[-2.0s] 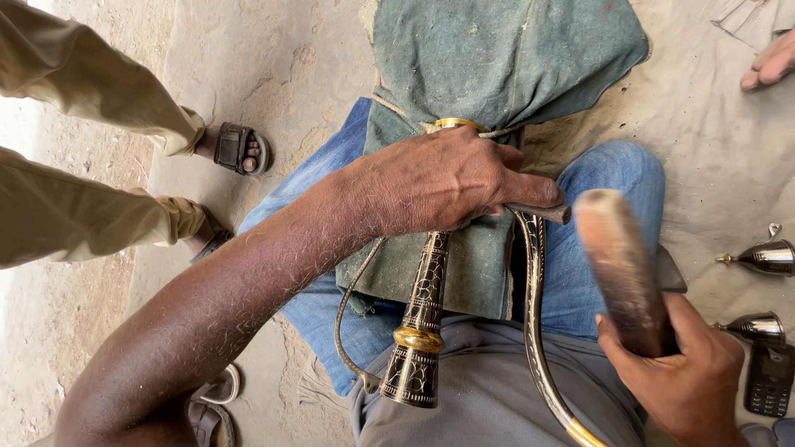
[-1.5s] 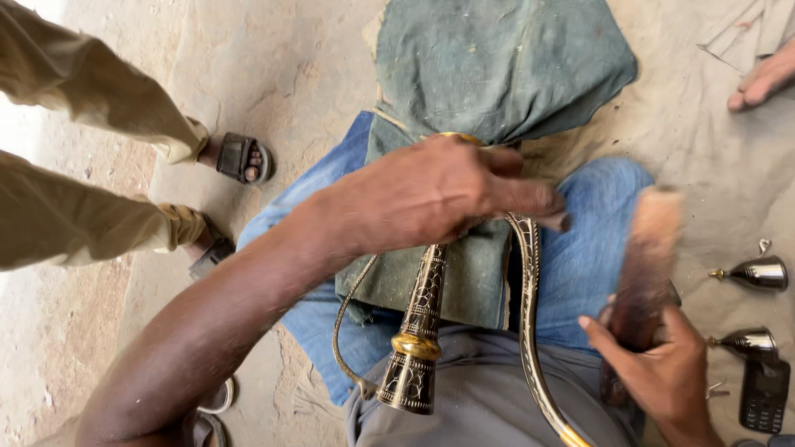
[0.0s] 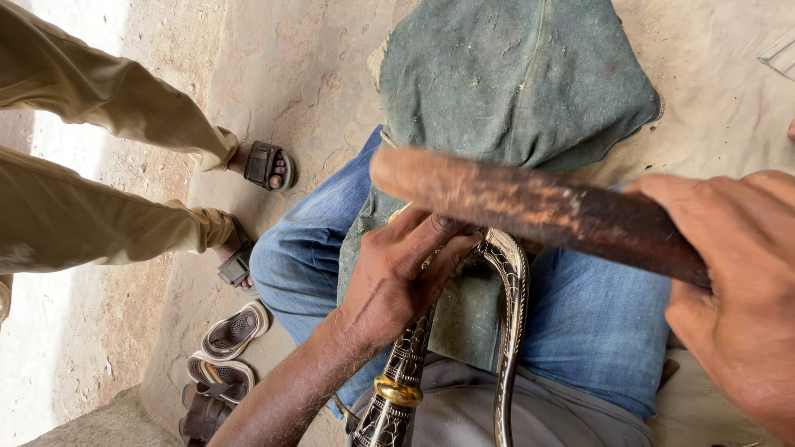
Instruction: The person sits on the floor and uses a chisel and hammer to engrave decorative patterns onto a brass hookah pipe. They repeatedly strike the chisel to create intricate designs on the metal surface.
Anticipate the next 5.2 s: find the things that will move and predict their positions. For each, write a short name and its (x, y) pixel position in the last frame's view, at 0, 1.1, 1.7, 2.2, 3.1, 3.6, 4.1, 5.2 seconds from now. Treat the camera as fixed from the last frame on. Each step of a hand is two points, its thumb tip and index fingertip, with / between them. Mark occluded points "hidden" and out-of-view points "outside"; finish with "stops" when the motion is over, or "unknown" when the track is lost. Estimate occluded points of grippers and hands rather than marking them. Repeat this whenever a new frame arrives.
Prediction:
wooden mallet stick: (559, 214) (576, 187) (655, 214) (651, 246) (662, 241) (669, 229) (651, 247) (757, 260)
small steel chisel: (465, 223) (480, 213) (485, 219) (481, 232) (492, 236) (497, 233) (493, 237) (500, 242)
left hand: (471, 250)/(474, 208) (472, 248)/(477, 199) (474, 252)/(484, 202) (476, 255)/(488, 205) (476, 259)/(501, 215) (476, 256)/(505, 207) (472, 252)/(507, 205) (476, 262)/(511, 215)
right hand: (658, 254)/(649, 176) (664, 264)/(669, 212) (725, 265)/(728, 260) (729, 284)/(731, 275) (708, 303)/(726, 286) (685, 305)/(699, 266) (700, 312)/(708, 295) (720, 325)/(728, 304)

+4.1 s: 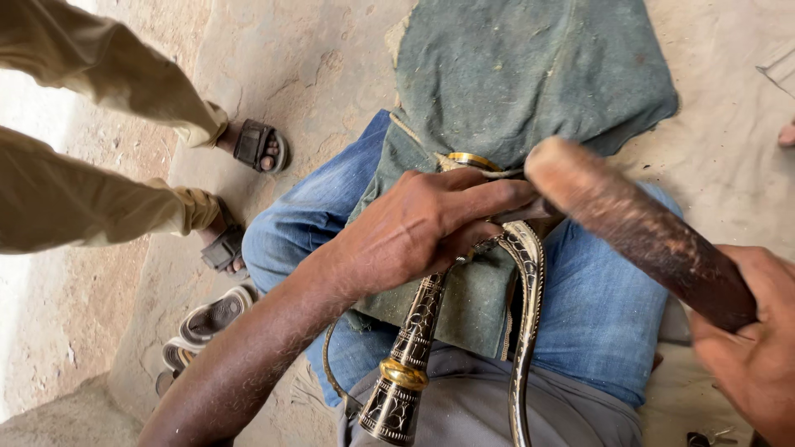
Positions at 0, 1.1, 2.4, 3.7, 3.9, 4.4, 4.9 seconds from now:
wooden mallet stick: (652, 238) (757, 253) (687, 270) outside (747, 242) (623, 301) (621, 290)
small steel chisel: (519, 212) (526, 218) (510, 238) (523, 216) (495, 219) (292, 223) (473, 161)
left hand: (496, 228)/(537, 179) (499, 238)/(541, 190) (493, 249)/(520, 215) (505, 235)/(539, 190) (470, 240)/(484, 203) (292, 235)/(291, 213) (467, 196)/(469, 174)
right hand: (696, 302)/(706, 286) (717, 314)/(726, 294) (730, 339)/(764, 315) (763, 321)/(775, 283) (729, 328)/(754, 297) (582, 337)/(598, 310) (586, 322)/(601, 303)

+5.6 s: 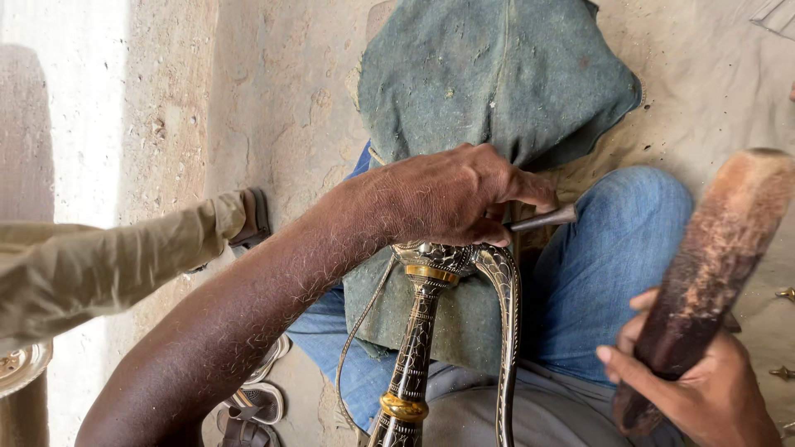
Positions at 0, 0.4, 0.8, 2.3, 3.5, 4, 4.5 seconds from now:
wooden mallet stick: (702, 286) (663, 285) (641, 296) (689, 322) (793, 305) (714, 177) (675, 187)
small steel chisel: (539, 220) (538, 218) (540, 222) (498, 159) (504, 189) (512, 203) (509, 199)
left hand: (512, 248)/(563, 208) (508, 248)/(558, 204) (507, 250)/(555, 213) (483, 209)/(506, 158) (490, 226)/(506, 177) (492, 237)/(516, 185) (489, 239)/(508, 189)
right hand: (616, 352)/(634, 327) (624, 366)/(638, 334) (626, 373)/(638, 344) (648, 356)/(657, 335) (723, 254)/(732, 236) (707, 276)/(714, 243) (697, 274)/(701, 240)

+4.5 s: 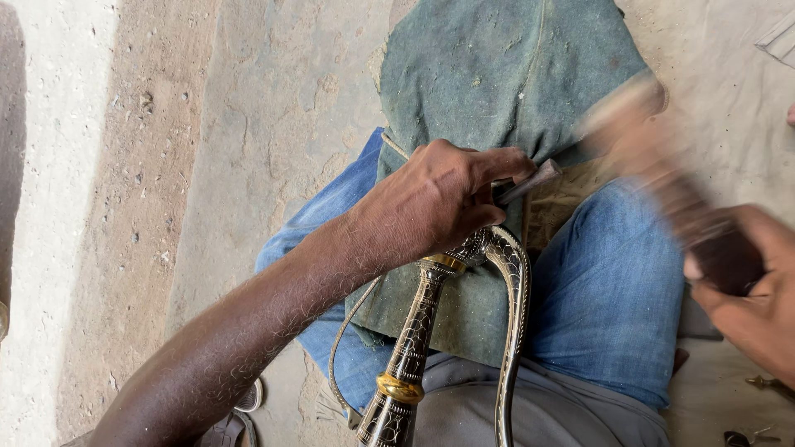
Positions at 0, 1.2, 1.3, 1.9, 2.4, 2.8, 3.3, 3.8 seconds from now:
wooden mallet stick: (677, 192) (681, 195) (724, 175) (687, 192) (724, 181) (723, 177) (766, 218) (702, 182)
left hand: (504, 221)/(528, 172) (507, 220)/(535, 166) (508, 218)/(537, 162) (507, 220)/(533, 174) (507, 216)/(534, 173) (508, 213)/(538, 166) (508, 210)/(540, 156) (508, 212)/(534, 167)
right hand: (691, 278)/(699, 245) (701, 283)/(702, 250) (705, 286)/(706, 249) (685, 286)/(691, 251) (691, 280)/(695, 243) (691, 280)/(696, 240) (694, 267)/(710, 222) (702, 272)/(713, 236)

